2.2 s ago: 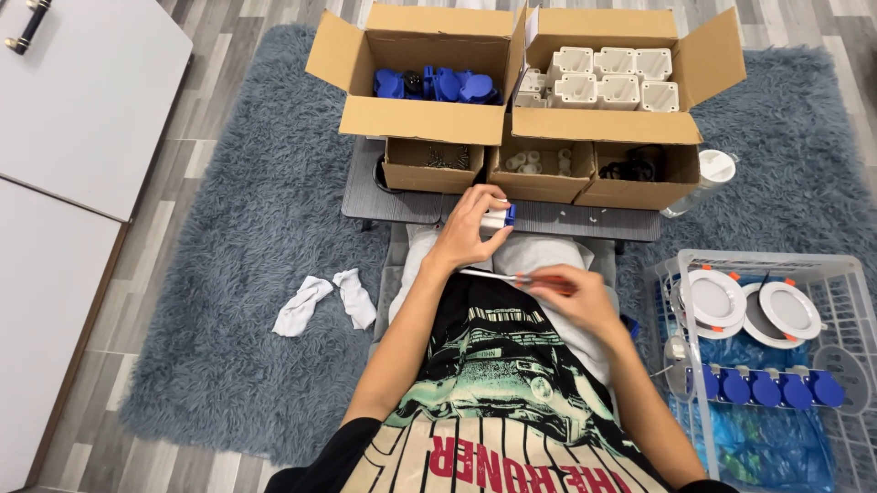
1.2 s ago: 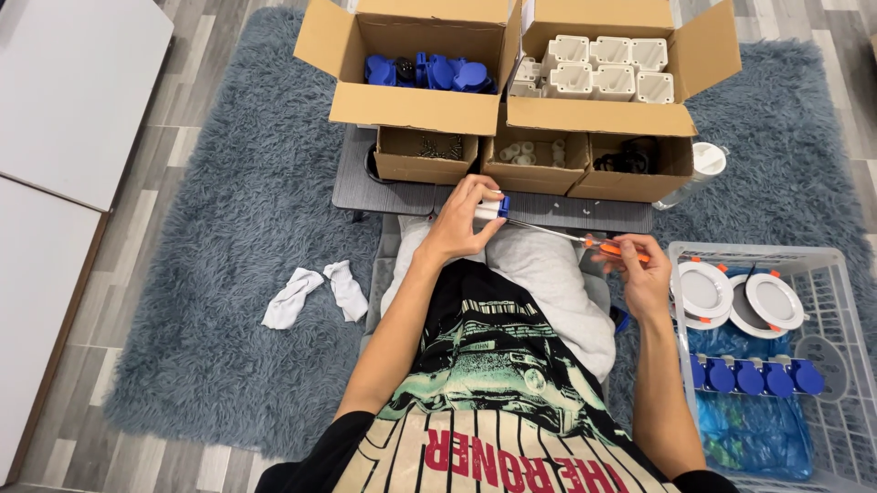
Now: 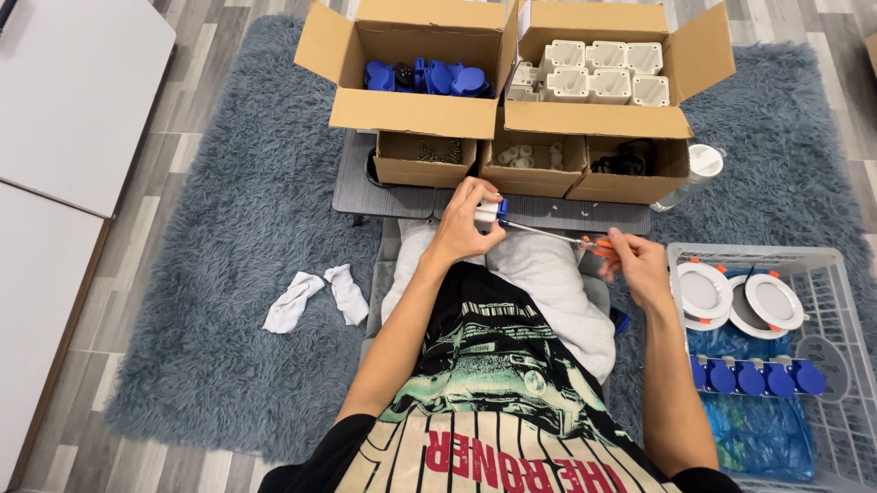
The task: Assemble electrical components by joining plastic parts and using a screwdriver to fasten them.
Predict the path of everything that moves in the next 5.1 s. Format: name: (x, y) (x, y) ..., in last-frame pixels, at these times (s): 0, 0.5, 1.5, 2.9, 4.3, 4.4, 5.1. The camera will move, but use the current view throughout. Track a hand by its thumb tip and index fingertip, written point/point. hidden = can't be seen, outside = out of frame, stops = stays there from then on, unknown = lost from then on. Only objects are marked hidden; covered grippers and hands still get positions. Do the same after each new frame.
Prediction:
right hand: (615, 231)/(601, 240) (617, 240)/(613, 233) (637, 237)/(628, 233) (637, 239)/(628, 229) (635, 236)/(625, 231) (633, 235)/(622, 232) (610, 247)/(609, 230)

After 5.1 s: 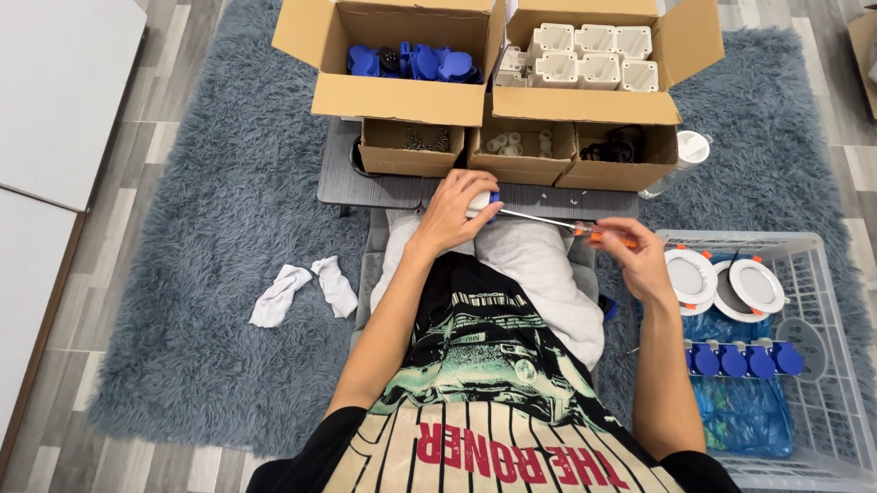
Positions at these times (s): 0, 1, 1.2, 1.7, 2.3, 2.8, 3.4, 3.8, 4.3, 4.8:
right hand: (601, 235)/(600, 219) (605, 230)/(609, 215) (618, 213)/(598, 219) (601, 227)/(602, 214) (594, 228)/(597, 213) (597, 236)/(608, 211) (618, 217)/(602, 216) (606, 234)/(612, 217) (600, 234)/(606, 218) (608, 225)/(609, 217)

